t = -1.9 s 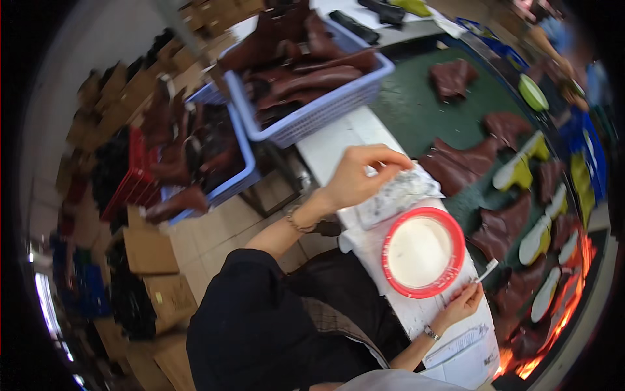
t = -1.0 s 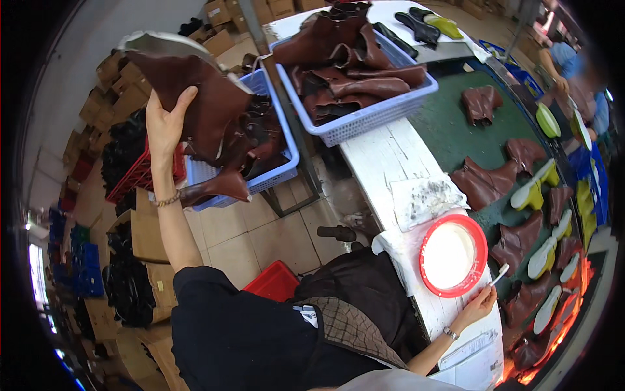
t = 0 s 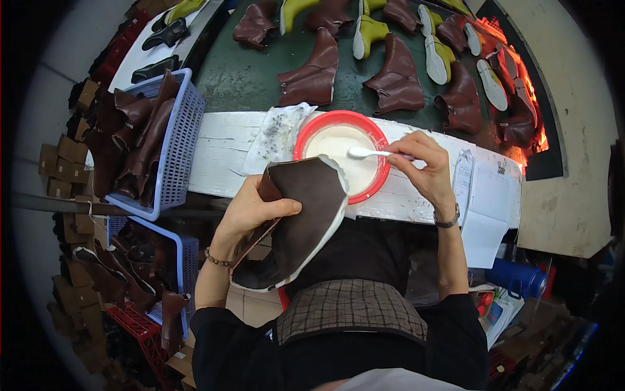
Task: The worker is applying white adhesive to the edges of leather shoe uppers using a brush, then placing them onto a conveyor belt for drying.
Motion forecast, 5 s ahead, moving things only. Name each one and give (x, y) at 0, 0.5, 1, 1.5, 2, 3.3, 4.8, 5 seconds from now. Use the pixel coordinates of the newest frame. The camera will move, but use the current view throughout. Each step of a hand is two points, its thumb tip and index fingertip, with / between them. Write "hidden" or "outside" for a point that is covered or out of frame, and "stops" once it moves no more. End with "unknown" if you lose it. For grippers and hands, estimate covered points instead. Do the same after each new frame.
white glue toothbrush: (376, 153) (353, 178) (372, 155) (384, 147) (377, 122) (357, 148) (346, 154) (317, 159)
brown leather boot upper: (293, 220) (281, 187) (245, 150) (251, 145) (309, 152) (268, 187) (323, 207) (336, 220)
left hand: (298, 203)/(300, 186) (282, 163)/(282, 144) (257, 162)/(223, 121) (234, 188)/(226, 146) (288, 203)/(260, 164) (215, 204)/(218, 182) (281, 224)/(289, 206) (287, 235)/(297, 225)
right hand: (387, 161)/(390, 148) (366, 181)/(369, 171) (383, 159)/(386, 156) (392, 159)/(392, 152) (383, 136)/(383, 126) (369, 150)/(373, 139) (363, 151)/(360, 140) (340, 152)/(338, 139)

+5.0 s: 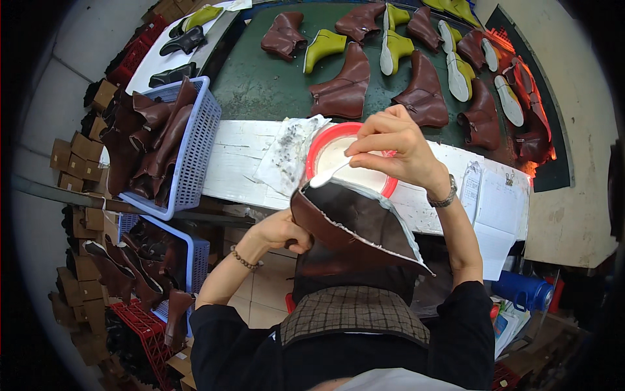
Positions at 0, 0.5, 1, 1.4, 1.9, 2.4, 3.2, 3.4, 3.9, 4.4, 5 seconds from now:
white glue toothbrush: (337, 170) (429, 133) (426, 132) (413, 131) (419, 136) (385, 165) (363, 162) (356, 174) (308, 172) (311, 166) (382, 139)
brown leather boot upper: (352, 230) (265, 101) (270, 84) stops
brown leather boot upper: (178, 313) (178, 313) (178, 313) (183, 317) (209, 238) (252, 168) (297, 212) (293, 190) (286, 134) (285, 138) (326, 173)
left hand: (303, 243)/(314, 234) (248, 132)/(244, 119) (255, 140)/(248, 120) (187, 334)/(168, 316) (213, 244)/(192, 223) (288, 157)/(253, 121) (313, 197)/(313, 190) (302, 163)/(301, 163) (291, 101)/(264, 78) (295, 196)/(258, 133) (299, 227)/(290, 168)
right hand: (359, 164)/(357, 152) (429, 143)/(425, 144) (427, 144)/(423, 145) (415, 147)/(413, 145) (418, 149)/(416, 147) (395, 169)/(396, 163) (384, 168)/(380, 157) (376, 177)/(374, 167) (301, 196)/(306, 173) (317, 179)/(316, 164) (396, 146)/(396, 138)

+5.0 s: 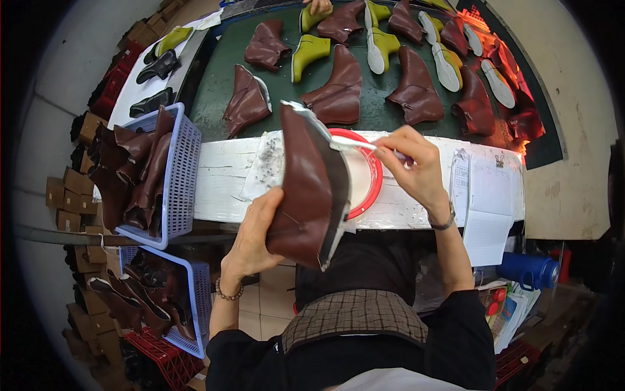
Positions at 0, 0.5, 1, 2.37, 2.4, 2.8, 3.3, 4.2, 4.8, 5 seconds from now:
white glue toothbrush: (363, 146) (369, 138) (363, 180) (366, 168) (367, 168) (331, 183) (374, 192) (306, 193) (364, 194) (378, 159)
brown leather boot upper: (311, 188) (321, 197) (284, 165) (246, 207) (246, 210) (273, 227) (263, 220) (329, 254) (269, 230) (232, 202)
left hand: (292, 244)/(274, 188) (293, 252)/(284, 198) (295, 231)/(235, 169) (233, 261)/(242, 206) (230, 263)/(245, 209) (211, 265)/(281, 233) (201, 271)/(269, 229) (265, 278)/(310, 240) (210, 274)/(279, 232) (204, 257)/(253, 200)
right hand: (378, 150)/(378, 142) (385, 146)/(384, 139) (379, 177)/(377, 166) (374, 169)/(377, 166) (377, 169)/(379, 165) (358, 177)/(351, 167) (389, 193)/(386, 183) (333, 184)/(325, 176) (378, 192)/(375, 184) (390, 170)/(388, 163)

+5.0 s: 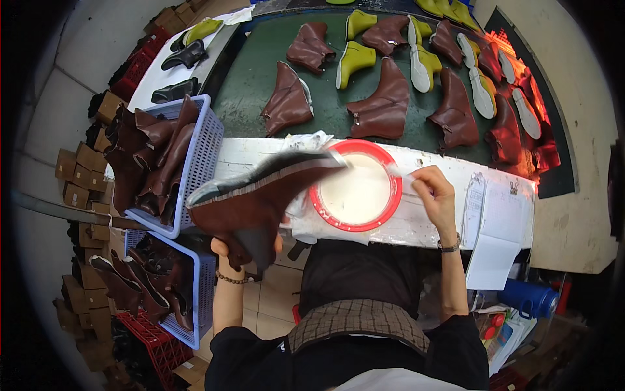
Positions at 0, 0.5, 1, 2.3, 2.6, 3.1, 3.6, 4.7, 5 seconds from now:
white glue toothbrush: (402, 174) (425, 159) (429, 169) (421, 156) (419, 153) (380, 190) (392, 187) (373, 183) (348, 173)
brown leather boot upper: (259, 200) (244, 68) (258, 57) (249, 97) stops
brown leather boot upper with zipper: (169, 162) (169, 162) (169, 162) (169, 139) (175, 158) (257, 175) (248, 180) (309, 220) (311, 238)
left hand: (221, 252)/(277, 201) (254, 88)/(240, 69) (246, 72)/(244, 60) (140, 166)/(135, 155) (152, 174)/(141, 148) (272, 172)/(238, 141) (262, 165)/(226, 138) (308, 203)/(309, 186) (308, 223)/(313, 201)
right hand: (412, 186)/(412, 179) (428, 172)/(426, 169) (429, 179)/(429, 178) (422, 168)/(420, 164) (420, 168)/(419, 163) (390, 192)/(394, 190) (405, 193)/(406, 188) (383, 186)/(384, 177) (369, 170)/(368, 160)

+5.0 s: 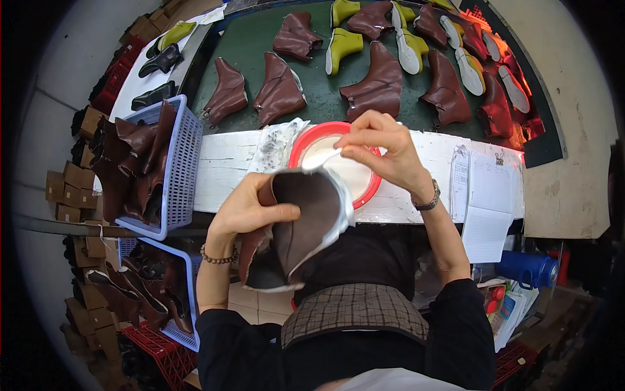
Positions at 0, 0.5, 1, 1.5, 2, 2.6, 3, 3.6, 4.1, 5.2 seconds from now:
white glue toothbrush: (330, 156) (371, 161) (366, 154) (359, 126) (364, 125) (333, 199) (351, 161) (330, 167) (351, 168) (333, 165)
brown leather boot upper with zipper: (298, 227) (251, 166) (252, 161) (305, 179) (305, 174) (259, 116) (252, 140) (268, 178) (281, 206) (295, 213)
left hand: (293, 211)/(297, 188) (269, 192)/(229, 147) (254, 207)/(235, 166) (291, 237)/(278, 195) (292, 231)/(273, 191) (278, 169)/(238, 156) (252, 191)/(225, 162) unknown
right hand: (351, 151)/(349, 141) (379, 165)/(382, 162) (376, 163)/(376, 156) (370, 134)/(374, 124) (376, 135)/(378, 124) (350, 200)/(349, 190) (362, 167)/(364, 163) (352, 162)/(349, 150) (363, 169)/(361, 162) (343, 167)/(341, 155)

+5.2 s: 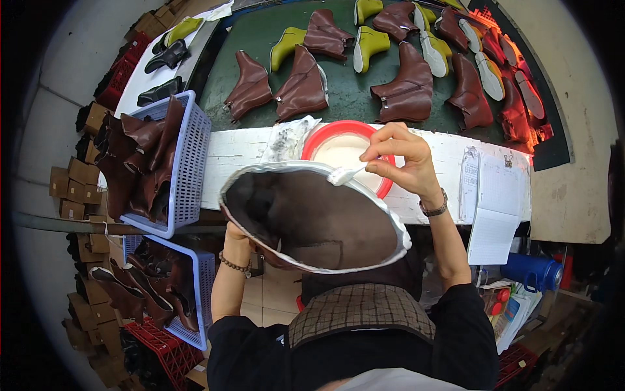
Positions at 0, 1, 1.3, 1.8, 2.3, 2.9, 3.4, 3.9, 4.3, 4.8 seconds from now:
white glue toothbrush: (356, 170) (417, 130) (419, 139) (419, 142) (410, 132) (403, 131) (414, 124) (418, 124) (350, 133) (273, 232)
brown leather boot upper with zipper: (312, 217) (232, 60) (251, 19) (269, 27) stops
stained white rag: (289, 140) (289, 140) (289, 140) (289, 140) (289, 140) (289, 140) (289, 140) (290, 142) (250, 151) (219, 219)
left hand: (261, 248)/(261, 183) (226, 91)/(231, 78) (246, 34)/(245, 33) (249, 65)/(231, 53) (240, 93)/(239, 77) (199, 108)/(205, 97) (219, 117)/(227, 103) (293, 159)/(284, 145) (229, 164)/(245, 149) (216, 196)/(223, 209)
right hand: (366, 172)/(365, 160) (421, 141)/(416, 142) (422, 151)/(419, 150) (420, 154)/(419, 151) (409, 147)/(410, 142) (404, 143)/(403, 143) (414, 137)/(411, 149) (419, 138)/(413, 153) (363, 160)/(356, 157) (279, 231)/(286, 246)

